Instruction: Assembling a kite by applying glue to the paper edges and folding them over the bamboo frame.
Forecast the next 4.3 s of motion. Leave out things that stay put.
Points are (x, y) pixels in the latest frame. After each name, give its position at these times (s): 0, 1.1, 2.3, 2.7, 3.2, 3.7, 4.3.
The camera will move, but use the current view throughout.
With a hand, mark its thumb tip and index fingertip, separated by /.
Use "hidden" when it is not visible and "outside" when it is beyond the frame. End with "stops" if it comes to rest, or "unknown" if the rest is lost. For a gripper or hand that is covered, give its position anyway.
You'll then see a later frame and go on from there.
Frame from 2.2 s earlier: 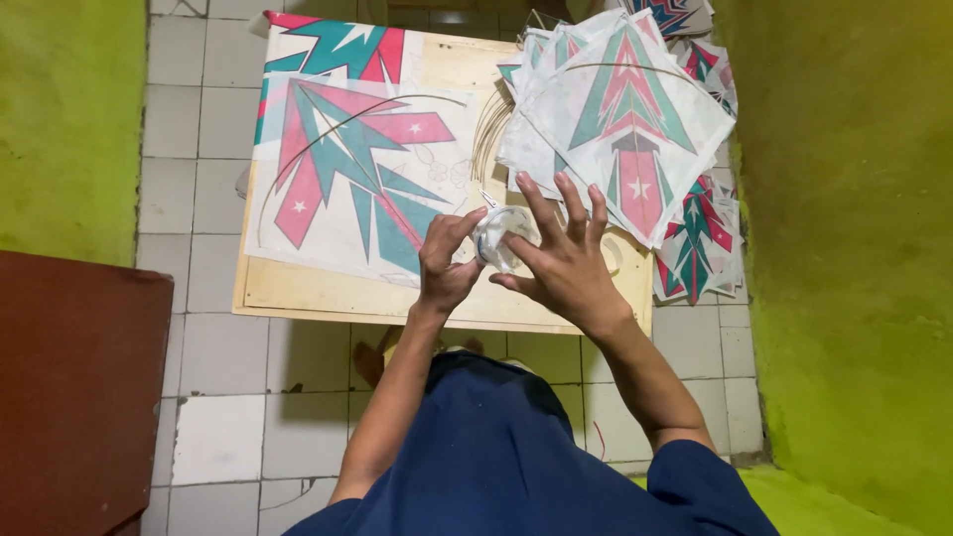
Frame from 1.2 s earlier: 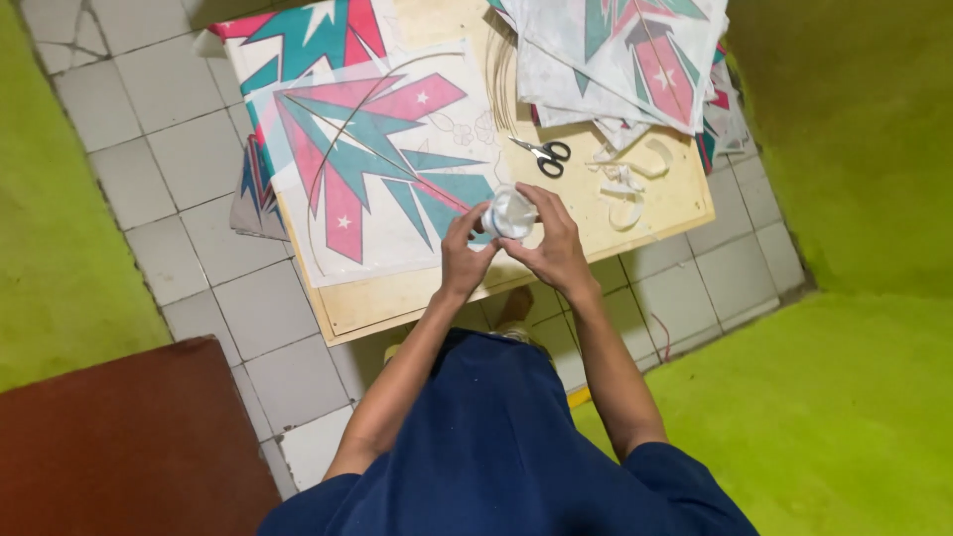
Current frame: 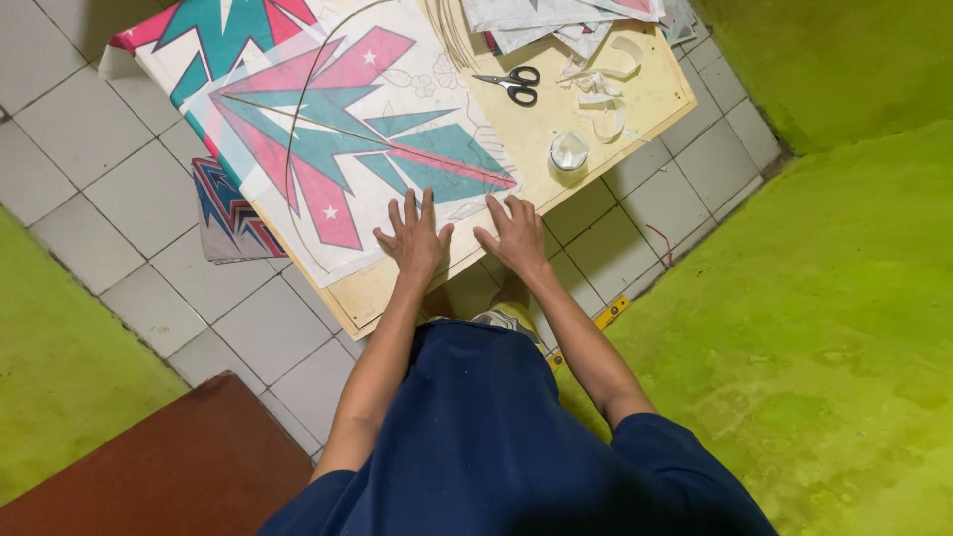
right hand: (473, 229)/(488, 197) (473, 223)/(481, 196) (494, 211)/(502, 190) (504, 213)/(501, 185) (488, 216)/(490, 191) (492, 214)/(500, 193) (509, 212)/(515, 193)

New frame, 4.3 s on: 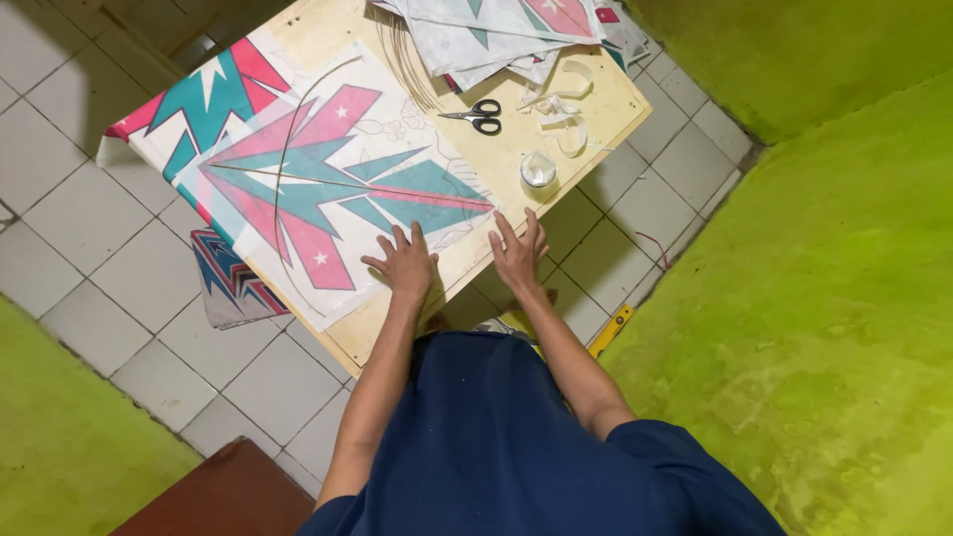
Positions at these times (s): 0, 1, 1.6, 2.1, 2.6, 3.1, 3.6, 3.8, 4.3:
left hand: (434, 256)/(414, 226) (435, 257)/(416, 225) (434, 258)/(415, 226) (435, 257)/(416, 226) (437, 260)/(418, 227) (431, 289)/(403, 253) stops
right hand: (492, 232)/(496, 214) (522, 216)/(492, 207) (507, 234)/(483, 218) (507, 232)/(478, 219) (510, 243)/(488, 219) (447, 263)/(447, 244) (445, 269)/(452, 238) (454, 257)/(457, 233) (523, 209)/(530, 182)

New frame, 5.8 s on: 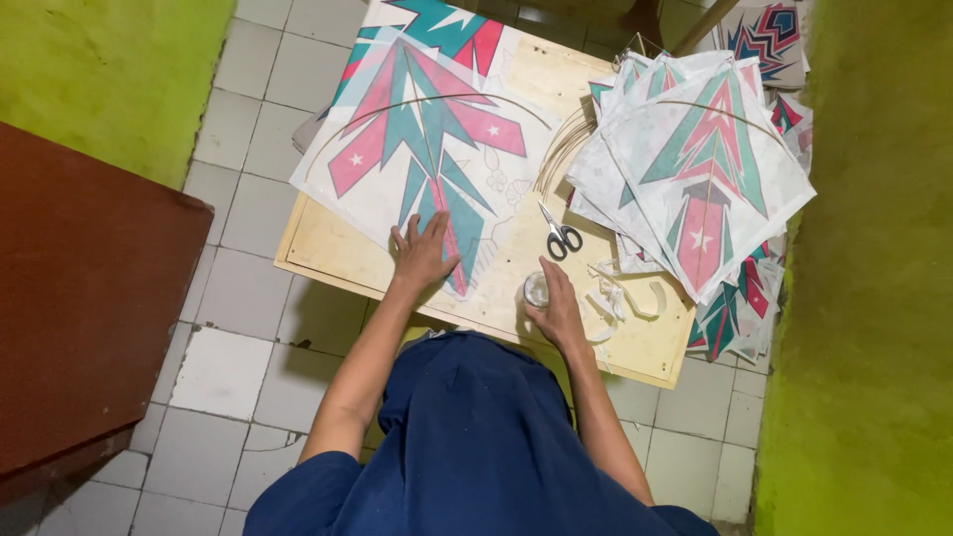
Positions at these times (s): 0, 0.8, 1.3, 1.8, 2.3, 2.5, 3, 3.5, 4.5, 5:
small clear glue jar: (538, 290) (487, 271) (429, 244) (414, 227) (381, 213) (375, 212) (414, 221) (444, 222) (506, 266) (502, 263)
pink and teal paper kite with bamboo frame: (423, 149) (421, 123) stops
left hand: (457, 258)/(447, 214) (401, 223)/(399, 190) (417, 220)/(436, 223) (391, 199)/(409, 208) (362, 190)/(385, 192) (355, 192)/(384, 189) (393, 203)/(414, 199) (422, 213)/(444, 192) (458, 267)/(457, 263) (380, 259)/(388, 247)
right hand: (525, 308)/(540, 257) (482, 284)/(492, 246) (417, 260)/(437, 222) (354, 234)/(369, 213) (345, 216)/(353, 200) (345, 216)/(356, 209) (393, 237)/(407, 230) (431, 245)/(443, 229) (492, 281)/(511, 227) (420, 272)/(440, 242)

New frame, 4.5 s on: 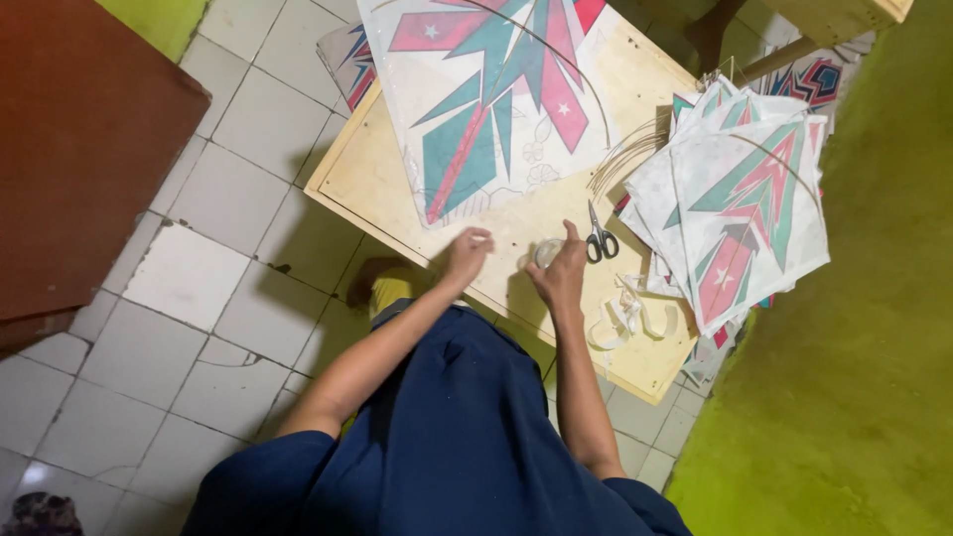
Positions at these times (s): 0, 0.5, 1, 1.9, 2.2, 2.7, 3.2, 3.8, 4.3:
left hand: (497, 243)/(495, 237) (420, 214)/(432, 204) (417, 211)/(436, 200) (416, 212)/(436, 203) (416, 213)/(435, 203) (416, 212)/(435, 200) (417, 212)/(438, 201) (418, 211)/(436, 201) (434, 209)/(438, 204)
right hand: (532, 267)/(568, 220) (463, 240)/(493, 215) (417, 229)/(433, 212) (413, 231)/(427, 212) (420, 228)/(435, 205) (407, 234)/(420, 209) (420, 228)/(429, 206) (490, 255)/(518, 244) (531, 255)/(582, 223)

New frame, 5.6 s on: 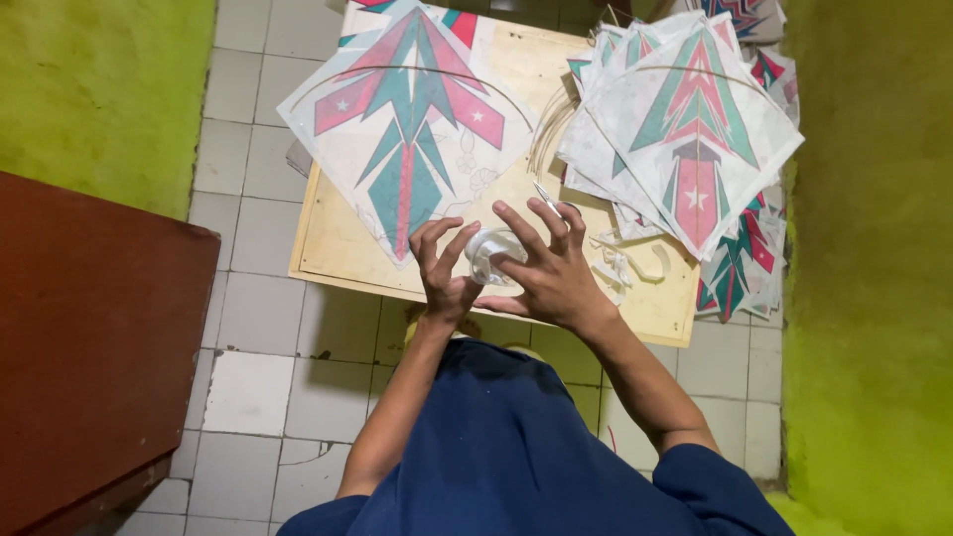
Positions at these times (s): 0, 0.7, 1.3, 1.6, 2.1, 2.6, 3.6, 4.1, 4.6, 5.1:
small clear glue jar: (494, 256) (454, 239) (435, 252) (500, 246) stops
left hand: (498, 254)/(477, 226) (457, 243)/(436, 215) (430, 270)/(426, 240) (390, 252)/(390, 223) (395, 243)/(399, 228) stops
right hand: (472, 296)/(500, 263) (464, 262)/(473, 242) (411, 264)/(457, 213) (480, 250)/(527, 220) (414, 265)/(423, 237) (404, 262)/(411, 239) (405, 258)/(409, 241) (411, 259)/(408, 240) (419, 250)/(420, 233) (422, 252)/(423, 233)

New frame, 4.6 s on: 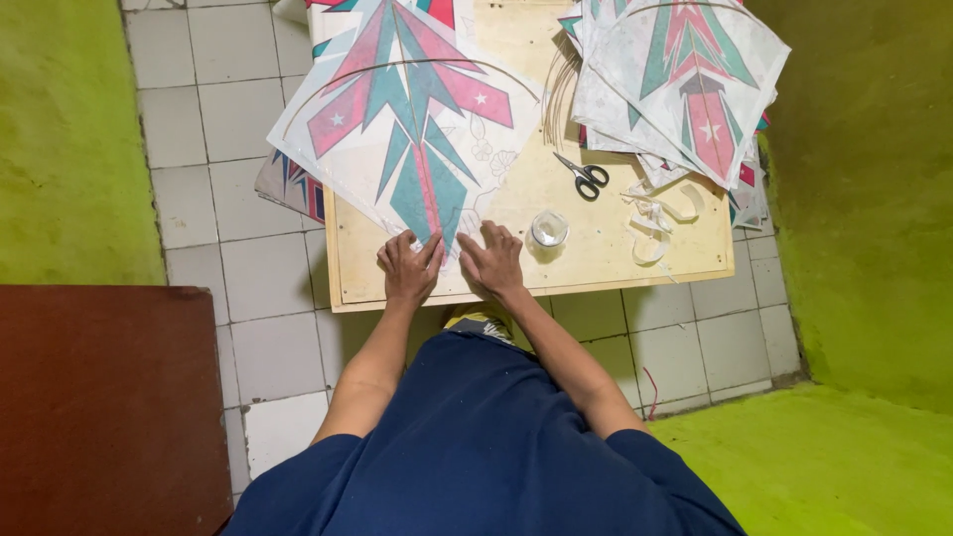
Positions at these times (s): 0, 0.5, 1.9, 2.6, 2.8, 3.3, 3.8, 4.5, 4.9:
small clear glue jar: (548, 231) (548, 231) (548, 230) (525, 214) (520, 201) (509, 202) (513, 221) (514, 212) (540, 217)
right hand: (464, 253)/(460, 235) (468, 254)/(463, 235) (542, 235)/(575, 197) (540, 222)/(547, 193) (530, 224)/(536, 190) (501, 220)/(516, 171) (497, 246)/(521, 239) (498, 227)/(527, 227) (524, 234)/(556, 210)

